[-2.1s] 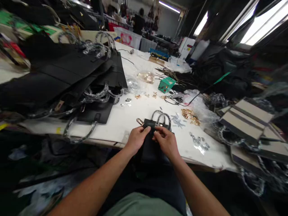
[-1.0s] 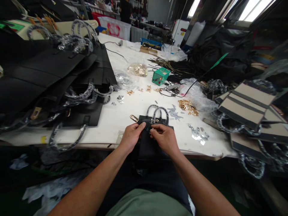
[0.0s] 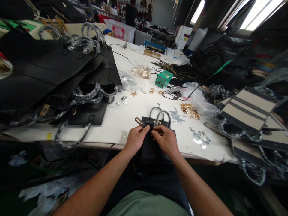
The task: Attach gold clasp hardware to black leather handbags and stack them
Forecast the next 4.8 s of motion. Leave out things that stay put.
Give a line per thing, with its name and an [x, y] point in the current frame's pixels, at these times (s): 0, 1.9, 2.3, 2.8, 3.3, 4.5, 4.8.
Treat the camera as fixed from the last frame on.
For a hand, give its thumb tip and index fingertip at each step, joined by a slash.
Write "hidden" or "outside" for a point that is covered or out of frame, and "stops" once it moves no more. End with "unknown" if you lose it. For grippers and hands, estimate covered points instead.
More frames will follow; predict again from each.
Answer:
black handbag panel with beige lining: [155, 144] [161, 143] [160, 141] [161, 144] stops
gold clasp piece: hidden [195, 114] [194, 112] [169, 117] [173, 134] stops
left hand: [149, 127]/[148, 134] [160, 126]/[156, 123] [155, 123]/[157, 125] [153, 125]/[152, 126] [156, 128]/[154, 129] [158, 127]/[155, 128] [158, 127]/[155, 127]
right hand: [154, 131]/[153, 130] [194, 117]/[193, 114] [195, 113]/[190, 113] [172, 117]/[166, 116] [175, 136]/[170, 133] [176, 135]/[174, 133] [175, 135]/[172, 132]

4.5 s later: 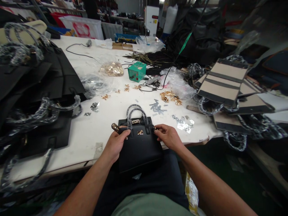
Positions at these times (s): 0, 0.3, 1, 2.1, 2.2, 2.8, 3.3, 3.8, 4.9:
black handbag panel with beige lining: [139, 148] [139, 148] [142, 147] [141, 147] [140, 147] [138, 147] [137, 146] [137, 147] [127, 164]
gold clasp piece: [126, 138] [127, 138] hidden hidden hidden hidden hidden hidden [114, 142]
left hand: [131, 130]/[130, 131] [131, 130]/[130, 130] [134, 135]/[128, 130] [134, 138]/[128, 134] [133, 139]/[128, 134] [131, 138]/[126, 135] [131, 139]/[126, 134] [132, 138]/[127, 135] [111, 133]/[122, 130]
right hand: [155, 131]/[154, 129] [154, 132]/[151, 129] [158, 131]/[157, 128] [154, 132]/[151, 129] [153, 132]/[150, 129] [153, 131]/[151, 128] [152, 132]/[150, 130] [151, 133]/[149, 132] [150, 156]/[147, 147]

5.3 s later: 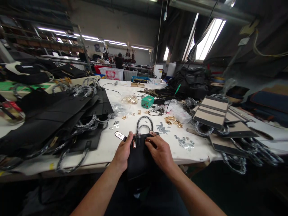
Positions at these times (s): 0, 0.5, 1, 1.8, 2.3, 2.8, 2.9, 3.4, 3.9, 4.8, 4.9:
black handbag panel with beige lining: [141, 159] [140, 161] [142, 151] [182, 157] [198, 155] [215, 103] [210, 106] stops
gold clasp piece: [134, 143] [135, 145] [134, 136] hidden hidden hidden hidden hidden hidden hidden hidden
left hand: [133, 133]/[140, 135] [133, 133]/[139, 136] [132, 126]/[137, 128] unknown
right hand: [148, 143]/[146, 139] [148, 145]/[145, 141] [131, 175]/[138, 148] [203, 139]/[196, 135] [227, 130]/[224, 127] [220, 101]/[213, 102] [179, 128]/[178, 126] [157, 145]/[155, 140] [158, 143]/[157, 141] [175, 122]/[173, 119] [175, 122]/[174, 120]

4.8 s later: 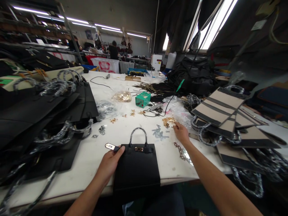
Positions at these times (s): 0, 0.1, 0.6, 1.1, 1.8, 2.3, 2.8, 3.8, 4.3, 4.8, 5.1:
black leather handbag panel: [137, 167] [138, 167] [137, 171] [136, 172] [136, 172] [136, 173] [129, 179] [129, 178] [129, 181] [130, 179] [130, 178]
gold clasp piece: [174, 125] [174, 126] [162, 146] [163, 150] [167, 153] [165, 157] [128, 160] stops
left hand: [126, 147]/[126, 150] [125, 148]/[126, 152] [124, 153]/[125, 154] [123, 154]/[125, 155] [124, 154]/[125, 155] [124, 156]/[124, 156] [119, 158]/[122, 157] [119, 159]/[122, 161] stops
right hand: [174, 126]/[173, 123] [176, 127]/[173, 123] [161, 145]/[161, 146] [162, 146]/[164, 150] [168, 154]/[166, 153] [166, 160]/[167, 160] [127, 162]/[129, 167] [124, 165]/[127, 171] [128, 163]/[131, 170] [126, 165]/[129, 171] [126, 163]/[128, 170]

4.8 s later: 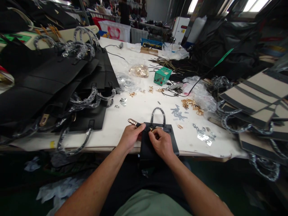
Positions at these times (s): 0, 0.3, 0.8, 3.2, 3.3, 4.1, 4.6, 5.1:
black leather handbag panel: [155, 144] [155, 143] [154, 142] hidden hidden [153, 148] [160, 149] [160, 147]
gold clasp piece: [152, 130] [150, 129] [149, 128] hidden hidden [147, 134] [148, 134] [148, 136]
gold clasp piece: [180, 127] [180, 127] [180, 127] [180, 127] [178, 124] [154, 126] [169, 134] [171, 130]
right hand: [151, 132]/[153, 138] [150, 131]/[151, 137] [150, 131]/[150, 128] [184, 126]/[185, 125] [181, 126]/[183, 124] [158, 129]/[157, 128] [176, 141]/[175, 141] [177, 137]/[175, 132]

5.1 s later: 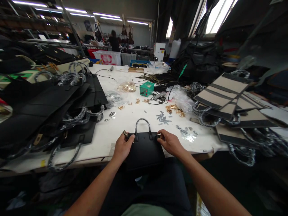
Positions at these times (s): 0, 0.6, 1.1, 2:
gold clasp piece: [132, 142] [132, 145] [133, 150] [132, 153]
gold clasp piece: [158, 135] [156, 135] [156, 136] [150, 137]
left hand: [135, 136]/[132, 137] [140, 127]/[143, 132] [142, 136]/[147, 134] [139, 139]/[147, 135]
right hand: [159, 139]/[158, 135] [157, 136]/[155, 134] [158, 137]/[156, 136] [152, 139]/[150, 138]

